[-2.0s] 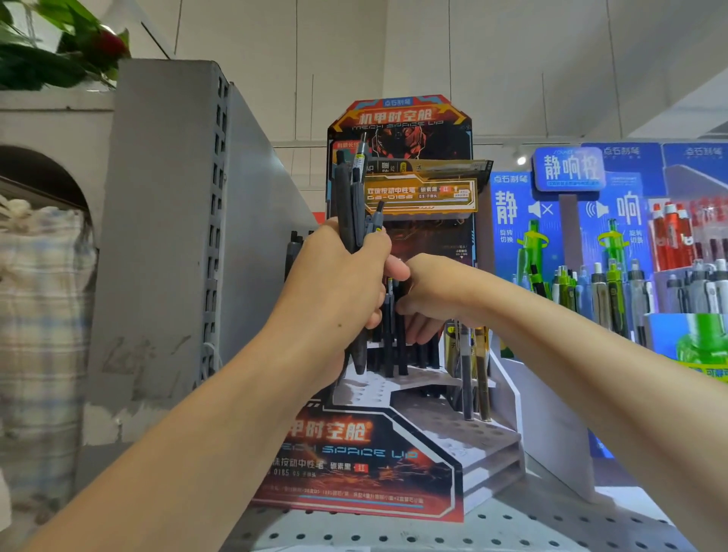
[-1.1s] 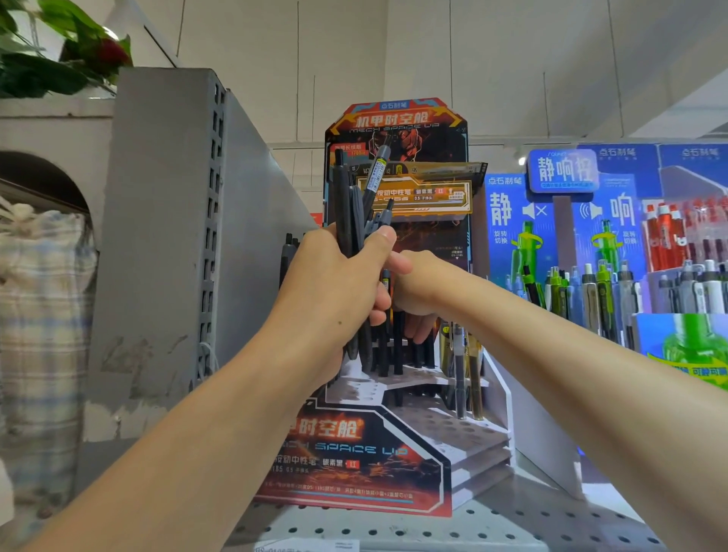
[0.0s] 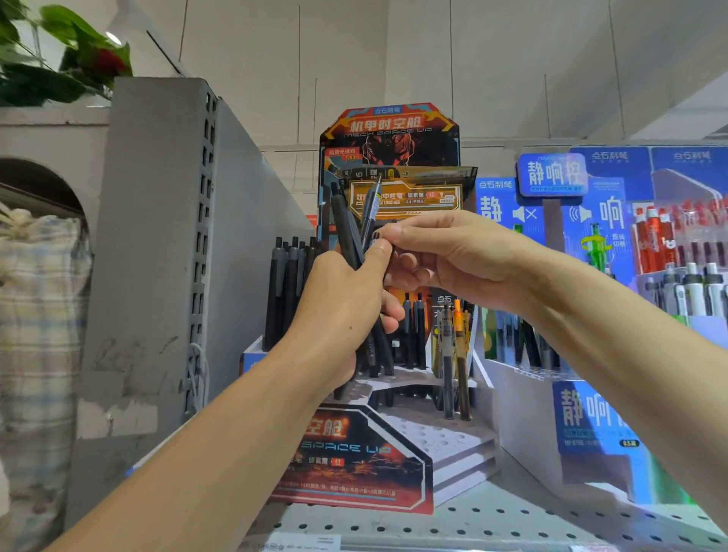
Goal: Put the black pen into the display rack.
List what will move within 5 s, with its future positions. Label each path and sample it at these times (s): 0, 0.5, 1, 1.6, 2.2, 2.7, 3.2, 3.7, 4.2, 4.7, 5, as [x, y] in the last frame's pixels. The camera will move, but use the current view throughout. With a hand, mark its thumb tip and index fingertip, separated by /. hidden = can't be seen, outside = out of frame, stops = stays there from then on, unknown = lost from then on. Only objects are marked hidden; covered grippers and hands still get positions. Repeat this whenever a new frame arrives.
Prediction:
bunch of black pens: [355, 256] [360, 273] [349, 264] [350, 261] [351, 260] [355, 261] [358, 267] [353, 252] [355, 259] [365, 264] [362, 264]
black pen: [379, 245] [405, 268] [415, 307] [406, 322] [404, 322] [403, 334] [405, 333] hidden hidden hidden hidden
black pen: hidden hidden hidden [380, 246] [380, 241] [385, 244] [389, 259] [390, 260] [420, 273] [417, 317] [416, 316]
black pen with barcode label: [370, 216] [374, 233] [369, 223] [370, 220] [372, 217] [376, 223] [376, 232] [377, 220] [384, 223] [393, 231] [391, 231]
left hand: [382, 233]/[381, 258] [384, 254]/[389, 261] [379, 241]/[394, 261] [378, 245]/[393, 245] [381, 243]/[392, 239] [384, 243]/[394, 243] [384, 253]/[401, 276] [378, 234]/[394, 240] [382, 241]/[396, 246] [393, 247]/[410, 261] [392, 249]/[409, 262]
right hand: [387, 237]/[378, 249] [415, 209]/[419, 227] [408, 259]/[421, 266] [395, 265]/[408, 272] [392, 277]/[405, 284] [392, 291]/[406, 302] [395, 223]/[388, 249] [404, 214]/[399, 221] [432, 226]/[433, 232] [409, 273]/[417, 274] [405, 274]/[416, 273]

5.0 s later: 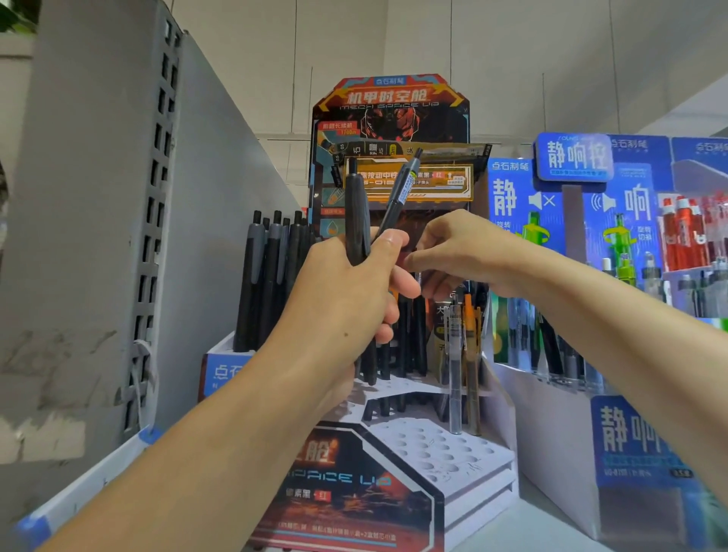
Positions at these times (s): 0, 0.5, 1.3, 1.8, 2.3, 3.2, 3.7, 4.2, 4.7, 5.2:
bunch of black pens: [358, 248] [358, 251] [353, 259] [366, 273] [369, 261] [368, 259] [367, 250] [377, 233] [359, 213] [402, 286]
black pen with barcode label: [395, 208] [394, 213] [389, 218] [418, 225] [417, 299] [417, 333] hidden hidden hidden hidden
black pen: hidden hidden hidden hidden hidden [396, 356] [399, 333] [406, 311] [397, 312] [415, 323]
left hand: [395, 230]/[415, 246] [395, 233]/[414, 244] [394, 236]/[411, 245] [408, 233]/[402, 260] [403, 229]/[424, 256] [401, 215]/[408, 244] [401, 205]/[411, 218] [407, 182]/[390, 211] [361, 204]/[368, 218] [405, 220]/[419, 227]
right hand: [406, 265]/[418, 263] [400, 278]/[411, 279] [398, 211]/[392, 238] [419, 196]/[428, 190] [402, 249]/[418, 248] [399, 280]/[421, 294] [395, 246]/[388, 253] [396, 261]/[403, 258] [396, 279]/[389, 248] [396, 255]/[392, 249]

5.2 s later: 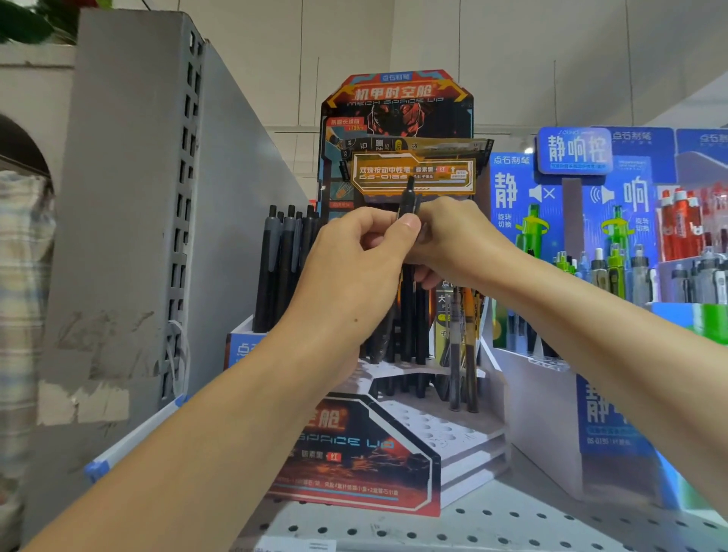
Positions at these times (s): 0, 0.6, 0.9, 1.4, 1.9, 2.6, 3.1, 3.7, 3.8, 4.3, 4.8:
bunch of black pens: [406, 273] [396, 279] [395, 281] [397, 280] [399, 282] [402, 286] [415, 284] [413, 312] [413, 312] [409, 317] [407, 327]
left hand: [409, 212]/[422, 219] [404, 221]/[414, 228] [405, 222]/[413, 229] [406, 224]/[412, 228] [411, 224]/[413, 225] [402, 230]/[412, 232] [413, 244]/[412, 236] [425, 409]/[434, 391] [431, 427]/[440, 403] [452, 518]/[450, 498] [451, 520]/[447, 502]
right hand: [401, 245]/[398, 240] [404, 244]/[401, 236] [406, 243]/[403, 233] [404, 243]/[405, 243] [410, 259]/[410, 264] [392, 252]/[402, 254] [401, 211]/[396, 230] [408, 239]/[417, 242] [407, 242]/[415, 248] [402, 250]/[412, 256] [397, 274]/[411, 267]

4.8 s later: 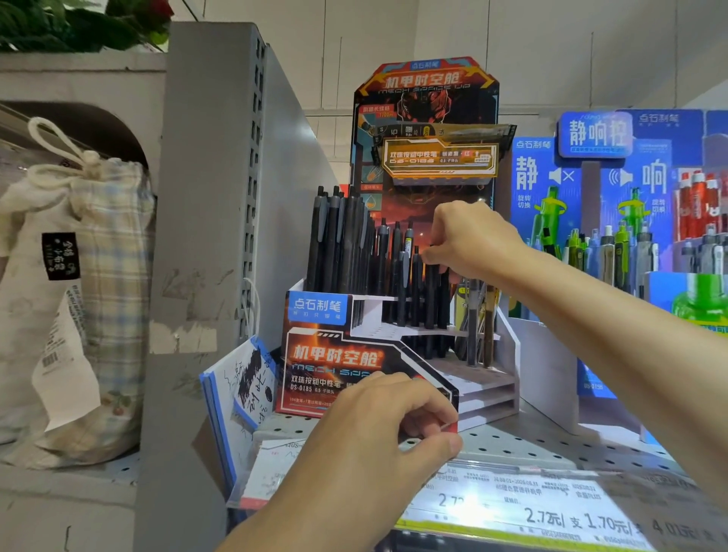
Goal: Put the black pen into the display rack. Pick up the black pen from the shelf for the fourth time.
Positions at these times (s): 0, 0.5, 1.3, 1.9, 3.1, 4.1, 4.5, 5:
left hand: [466, 432]/[463, 420] [463, 433]/[459, 419] outside unknown
right hand: [423, 249]/[435, 243] [426, 256]/[437, 250] outside unknown

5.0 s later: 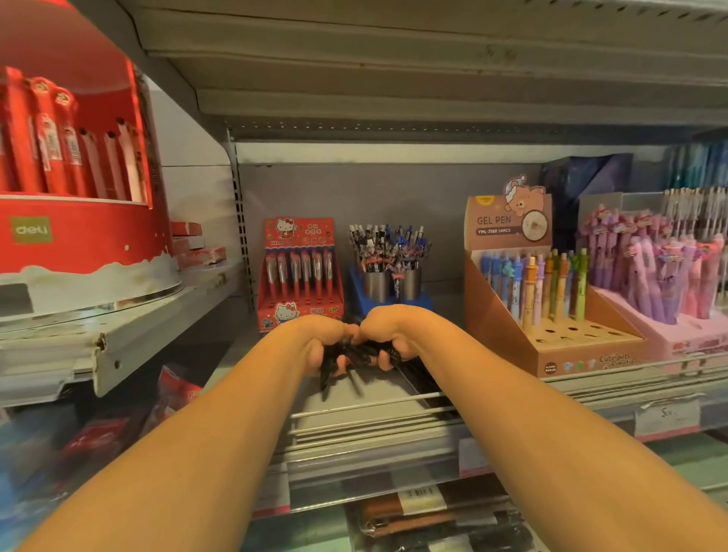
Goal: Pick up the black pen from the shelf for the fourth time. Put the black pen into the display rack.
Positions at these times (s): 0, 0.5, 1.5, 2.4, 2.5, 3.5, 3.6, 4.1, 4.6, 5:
bunch of black pens with grey clips: [334, 362] [339, 351] [335, 343] [318, 328] [305, 327] hidden hidden hidden hidden hidden
handful of black pens: [392, 356] [396, 340] [385, 264] [400, 207] [406, 196] hidden hidden hidden hidden hidden
left hand: [365, 338]/[362, 347] [345, 324]/[345, 326] [376, 318]/[363, 317] [365, 303]/[357, 318] [348, 297]/[339, 315] unknown
right hand: [358, 339]/[359, 347] [365, 306]/[361, 313] [367, 240]/[369, 259] [385, 178]/[370, 190] [391, 179]/[377, 191] unknown

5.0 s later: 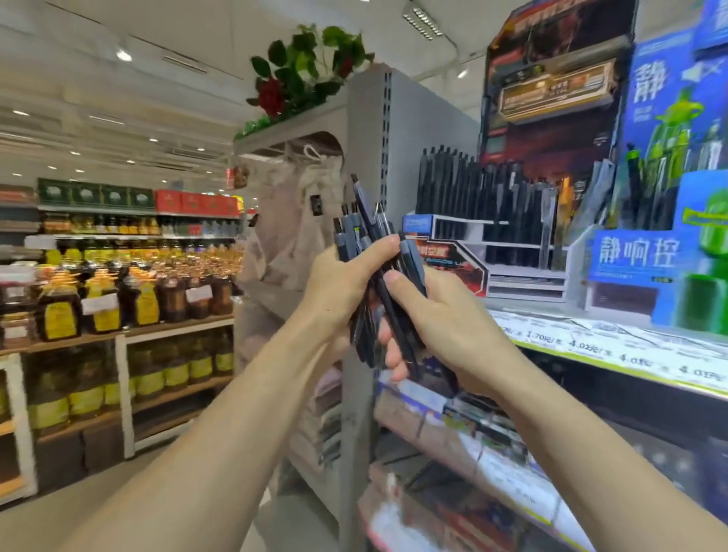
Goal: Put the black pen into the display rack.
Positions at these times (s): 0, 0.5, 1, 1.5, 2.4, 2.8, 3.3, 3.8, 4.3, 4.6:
bunch of black pens with grey clips: [366, 279] [400, 210] [421, 197] [440, 184] [435, 188] [436, 188] [439, 191] [437, 204] stops
black pen: [417, 285] [468, 183] [480, 188] [484, 187] [481, 204] [484, 210] [466, 207] hidden hidden hidden
black pen: hidden hidden hidden hidden [451, 203] [452, 203] [457, 202] [462, 192] [492, 183] [489, 185]
left hand: [399, 239]/[398, 253] [415, 182]/[415, 194] [434, 162]/[436, 173] [458, 152]/[452, 160] [454, 156]/[450, 163] [456, 154]/[452, 160] [458, 158]/[458, 164] [458, 166]/[455, 170] stops
right hand: [390, 267]/[385, 300] [493, 143]/[495, 158] [502, 152]/[502, 162] [504, 156]/[511, 157] [499, 182]/[507, 168] [504, 189]/[505, 170] [483, 154]/[489, 155] [469, 143]/[467, 149] [484, 141]/[501, 136] [483, 144]/[502, 144]

